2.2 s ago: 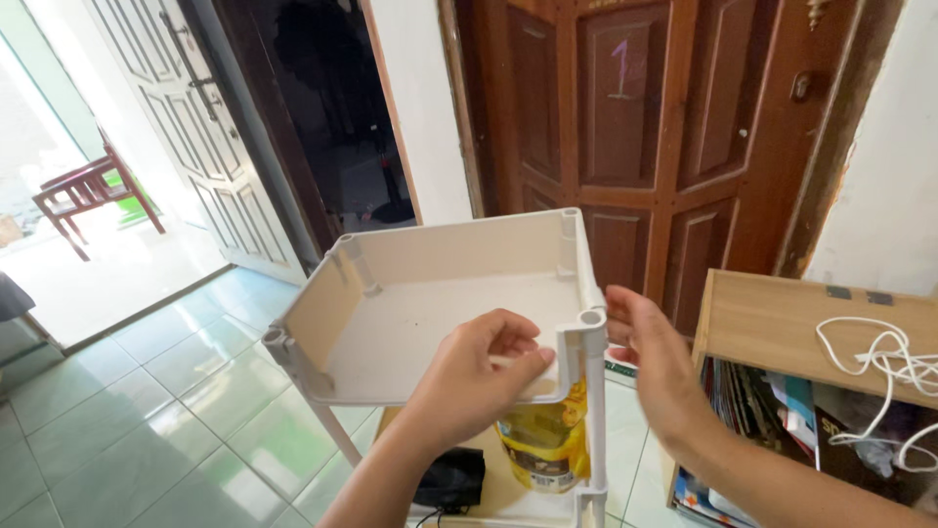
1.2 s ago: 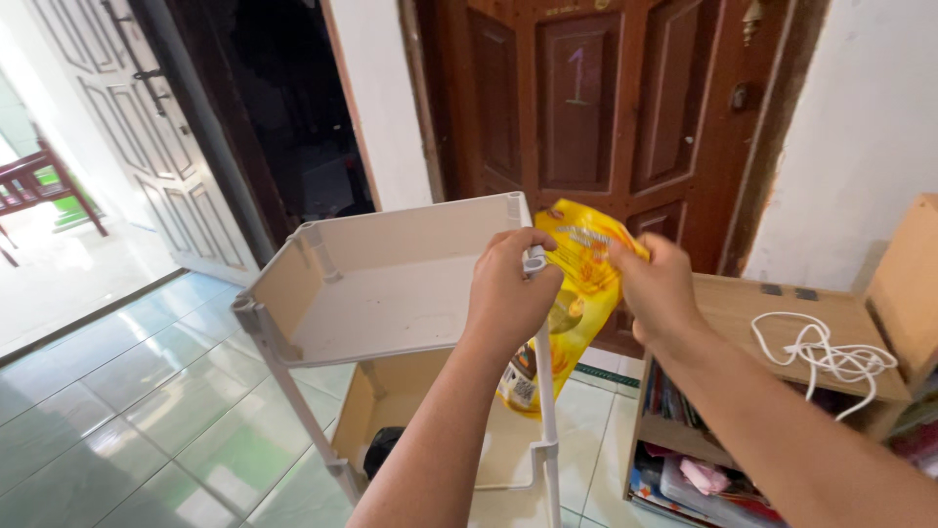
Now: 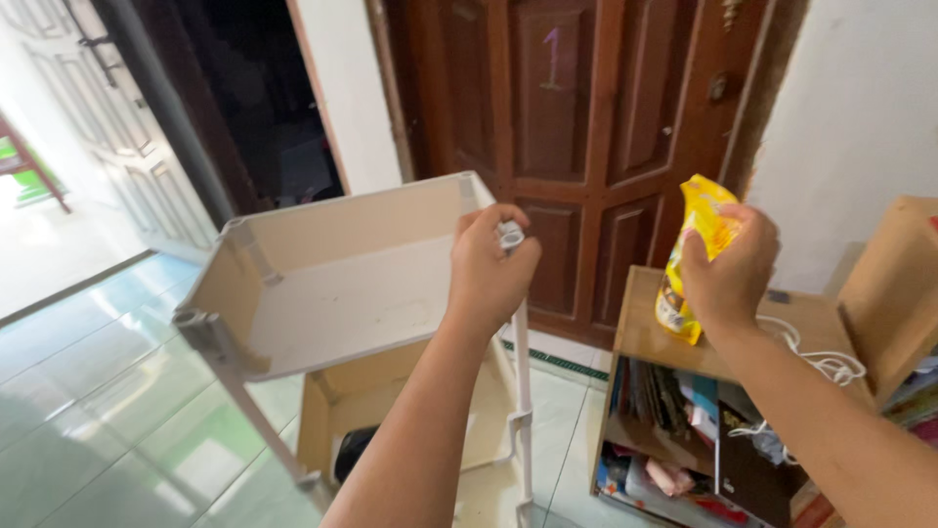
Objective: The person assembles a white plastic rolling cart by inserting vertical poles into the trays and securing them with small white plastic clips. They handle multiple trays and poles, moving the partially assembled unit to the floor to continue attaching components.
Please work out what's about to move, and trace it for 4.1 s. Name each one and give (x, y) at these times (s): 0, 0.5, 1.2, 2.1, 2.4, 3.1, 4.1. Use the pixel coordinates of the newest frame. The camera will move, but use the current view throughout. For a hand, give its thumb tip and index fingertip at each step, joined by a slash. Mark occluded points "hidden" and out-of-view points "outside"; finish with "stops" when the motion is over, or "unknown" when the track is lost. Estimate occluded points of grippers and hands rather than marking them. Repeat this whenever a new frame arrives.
white plastic tiered rolling cart: (374, 352) (352, 378) (393, 373) (374, 387) stops
black drawstring pouch: (353, 452) (353, 452) (353, 452) (512, 468) (613, 437) (682, 491) outside
left hand: (527, 243)/(522, 221) (471, 304)/(446, 263) (303, 447)/(300, 444) (537, 496)/(504, 409) (603, 452)/(587, 423) (670, 485)/(641, 491) (705, 416)/(705, 433)
right hand: (691, 232)/(722, 209) (496, 356)/(504, 343) (421, 457)/(425, 428) (533, 417)/(541, 438) (642, 405)/(642, 431) (698, 451)/(705, 470) (756, 524)/(739, 516)

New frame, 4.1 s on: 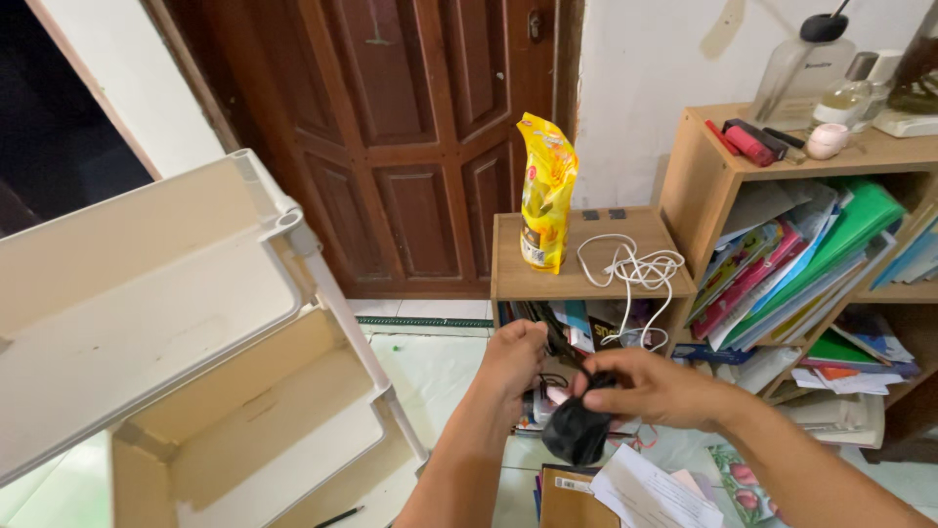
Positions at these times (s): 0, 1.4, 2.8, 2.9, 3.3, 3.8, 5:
black drawstring pouch: (577, 425) (619, 231) hidden hidden (593, 213) stops
dark pencil: (339, 516) hidden (315, 469) (313, 464) (395, 463) (565, 258) hidden
left hand: (544, 326)/(547, 340) (558, 292)/(557, 287) outside/(294, 512) outside/(288, 511) (384, 444)/(392, 427) (529, 315)/(530, 303) outside/(353, 514)
right hand: (585, 400)/(576, 398) (646, 242)/(640, 231) (338, 462)/(343, 444) (336, 464)/(341, 452) (419, 447)/(424, 440) (574, 263)/(584, 266) (418, 494)/(431, 488)

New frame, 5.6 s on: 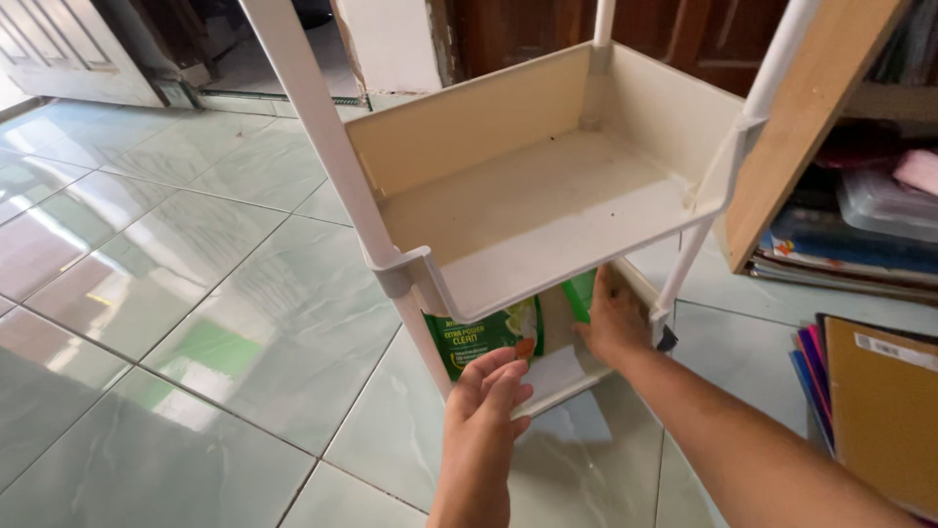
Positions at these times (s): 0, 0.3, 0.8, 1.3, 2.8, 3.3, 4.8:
green shampoo bottle: (580, 296) (590, 330) outside hidden hidden hidden hidden
green dish soap pouch: (484, 334) (484, 334) (484, 334) (484, 334) (484, 334) (507, 302) outside
left hand: (512, 369)/(513, 356) (543, 387)/(541, 368) (925, 355)/(893, 327) outside (783, 297)/(748, 283) (542, 353)/(522, 326) (805, 321)/(830, 328)
right hand: (577, 327)/(603, 261) (571, 329)/(570, 330) outside unknown

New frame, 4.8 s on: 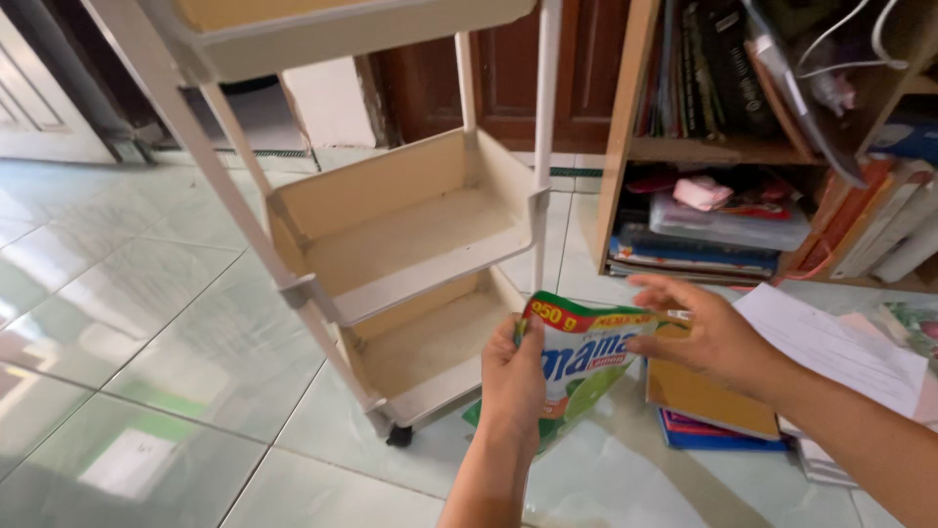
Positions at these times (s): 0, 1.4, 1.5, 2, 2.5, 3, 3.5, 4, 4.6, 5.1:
white plastic tiered rolling cart: (396, 220) (396, 220) (396, 220) (396, 220) (352, 18) (407, 17) outside outside outside outside
green dish soap pouch: (579, 367) (620, 276) (627, 279) (703, 283) hidden hidden hidden hidden hidden hidden
left hand: (534, 317)/(550, 320) (527, 268)/(527, 260) (525, 263)/(528, 254) (382, 105)/(394, 89) unknown
right hand: (630, 344)/(625, 282) (625, 246)/(628, 212) (614, 225)/(610, 198) outside unknown

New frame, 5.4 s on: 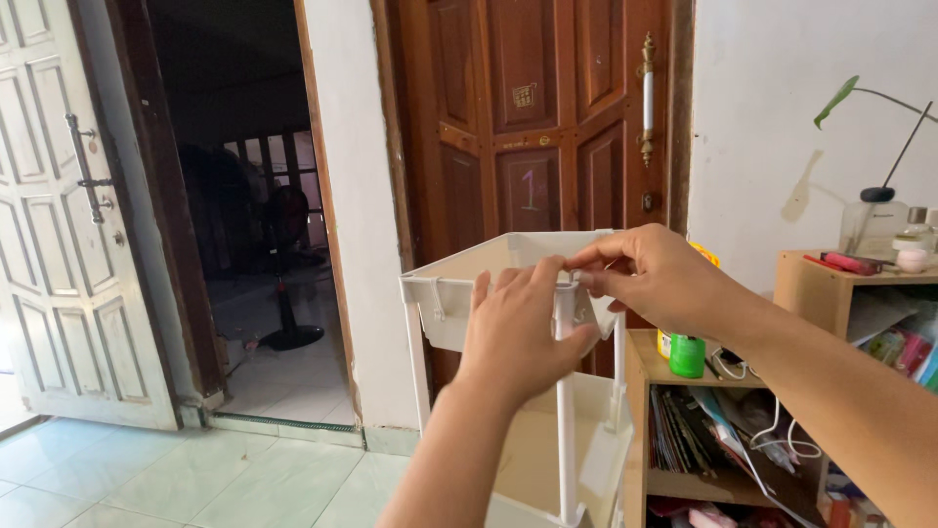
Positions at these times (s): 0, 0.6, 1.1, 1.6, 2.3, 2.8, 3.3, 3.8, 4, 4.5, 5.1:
white plastic tiered rolling cart: (542, 447) (532, 439) (524, 437) (527, 449) (522, 443) (477, 426) (448, 420) (445, 428) (448, 427) (446, 430) (298, 425)
small white plastic hook: (580, 290) (592, 246) (581, 270) (562, 250) (535, 221) (556, 227) (478, 275) (455, 288) (454, 286) (460, 285) (553, 272)
small white plastic hook: (437, 299) (437, 299) (437, 299) (437, 299) (437, 299) (437, 299) (437, 299) (419, 288) (425, 285) (428, 280) (536, 260)
left hand: (586, 331)/(555, 271) (588, 319)/(561, 277) (528, 283)/(512, 270) (522, 264)/(509, 272) (463, 283)/(456, 280) (470, 291)/(450, 296) (391, 298)/(403, 280) (390, 298)/(385, 265) (394, 296)/(389, 269) (397, 303)/(401, 292) (433, 321)/(417, 271)
right hand: (580, 278)/(563, 269) (599, 218)/(584, 225) (588, 243)/(564, 246) (534, 253)/(525, 273) (533, 233)/(551, 263) (556, 237)/(551, 242) (456, 283)/(464, 284) (423, 295)/(441, 299) (427, 291)/(438, 297) (431, 286)/(438, 299) (557, 263)/(549, 271)

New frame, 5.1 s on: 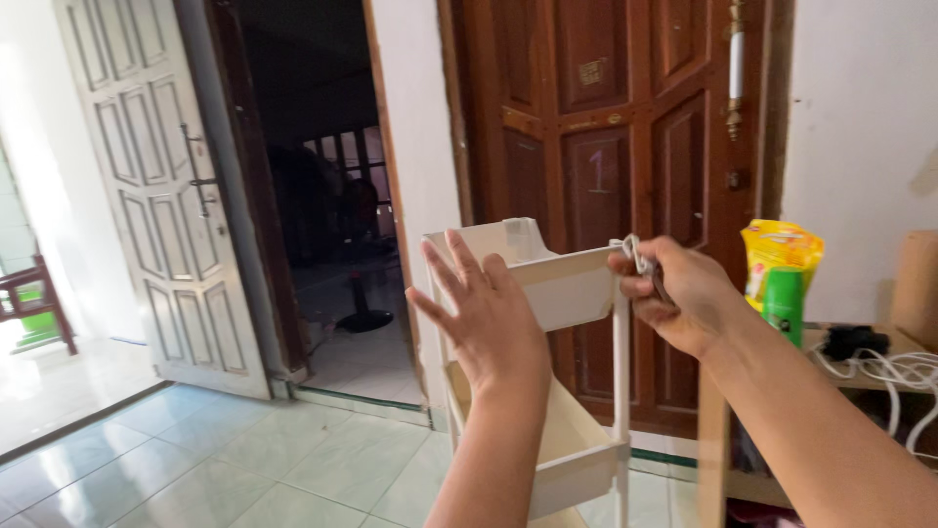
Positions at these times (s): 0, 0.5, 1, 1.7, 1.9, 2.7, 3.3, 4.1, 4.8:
white plastic tiered rolling cart: (564, 433) (564, 433) (564, 433) (564, 433) (564, 433) (564, 433) (529, 358) (482, 395) (503, 363)
green shampoo bottle: (783, 305) (783, 305) (769, 302) (768, 293) (766, 294) (807, 291) stops
small white plastic hook: (639, 258) (808, 337) hidden hidden hidden (730, 338) hidden hidden hidden
small white plastic hook: (621, 245) hidden hidden hidden hidden (747, 341) hidden hidden hidden
left hand: (511, 306)/(494, 255) (757, 360)/(757, 358) (782, 355)/(726, 323) (793, 342)/(733, 326) (792, 344)/(731, 325) (718, 351)/(685, 326) (611, 271)/(597, 226) (396, 303)/(383, 262) (577, 271)/(545, 272)
right hand: (643, 249)/(634, 257) (792, 314)/(776, 326) (810, 353)/(795, 353) (804, 350)/(806, 361) (805, 340)/(804, 354) (733, 312)/(725, 306) (574, 274)/(554, 269) (565, 264)/(525, 220) (603, 267)/(557, 246)

